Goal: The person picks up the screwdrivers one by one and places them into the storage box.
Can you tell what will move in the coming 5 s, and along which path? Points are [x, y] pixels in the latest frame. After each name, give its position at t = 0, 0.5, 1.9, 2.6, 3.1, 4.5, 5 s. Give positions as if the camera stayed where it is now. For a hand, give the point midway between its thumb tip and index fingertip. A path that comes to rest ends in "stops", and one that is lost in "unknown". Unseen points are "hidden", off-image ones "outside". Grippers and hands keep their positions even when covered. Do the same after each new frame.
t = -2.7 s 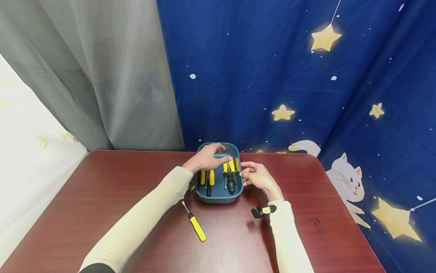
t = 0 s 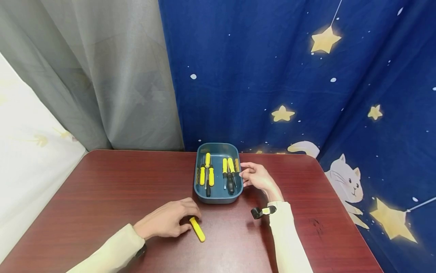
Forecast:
yellow-handled screwdriver: [194, 222] [195, 224] [201, 206] [204, 182] [210, 167] [218, 157] [219, 163]
left hand: [193, 224] [193, 227] [201, 210] [203, 185] [206, 169] [215, 156] [215, 162]

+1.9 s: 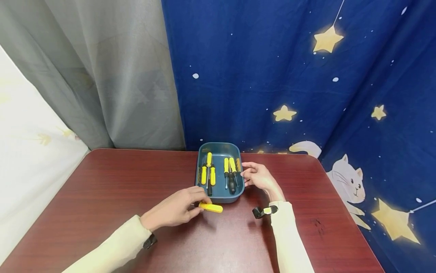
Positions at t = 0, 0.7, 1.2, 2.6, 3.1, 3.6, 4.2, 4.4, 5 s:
yellow-handled screwdriver: [203, 206] [206, 181] [211, 166] [219, 157] [220, 162] [221, 168] [221, 172] stops
left hand: [202, 209] [204, 184] [208, 168] [216, 156] [216, 161] [216, 163] [220, 166] stops

